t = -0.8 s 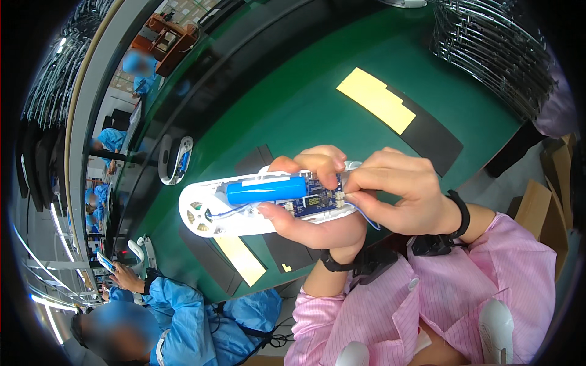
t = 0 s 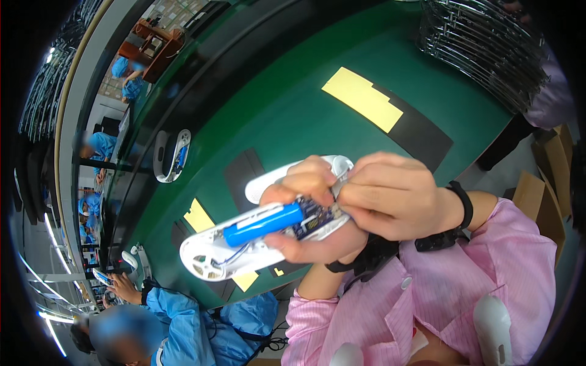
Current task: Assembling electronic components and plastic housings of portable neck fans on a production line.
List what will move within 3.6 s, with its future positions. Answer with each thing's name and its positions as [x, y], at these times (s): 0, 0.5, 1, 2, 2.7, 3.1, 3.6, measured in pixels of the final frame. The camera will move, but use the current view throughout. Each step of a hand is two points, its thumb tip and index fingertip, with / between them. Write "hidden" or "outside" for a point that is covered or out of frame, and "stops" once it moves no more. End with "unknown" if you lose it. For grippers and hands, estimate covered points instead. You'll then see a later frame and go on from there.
white neck fan housing with blue battery and circuit board: [275, 220] [256, 232] [272, 259] [311, 210] [299, 165] [316, 166] [338, 144]
left hand: [255, 245]/[284, 195] [232, 258]/[257, 208] [257, 293]/[283, 246] [244, 188]/[347, 183] [277, 215]/[244, 181] [304, 226]/[293, 216] [314, 201]/[310, 194]
right hand: [353, 202]/[347, 195] [340, 212]/[335, 204] [352, 241]/[346, 236] [334, 134]/[321, 128] [337, 61]/[331, 59] [354, 75]/[349, 73] [377, 66]/[370, 65]

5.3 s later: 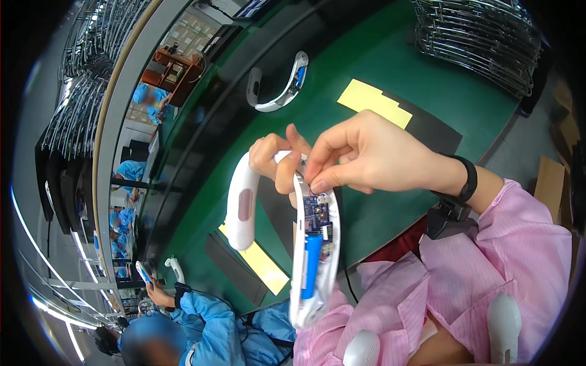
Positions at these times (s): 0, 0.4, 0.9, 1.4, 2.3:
white neck fan housing with blue battery and circuit board: [307, 215] [276, 235] [203, 173] [201, 166] [249, 162]
left hand: [296, 123]/[291, 152] [264, 155]/[262, 185] [233, 170]/[212, 135] [241, 210]/[235, 169] [271, 217]/[270, 186]
right hand: [322, 188]/[316, 185] [299, 223]/[285, 223] [367, 137]/[360, 134] [372, 170]/[369, 166] [279, 175]/[266, 177]

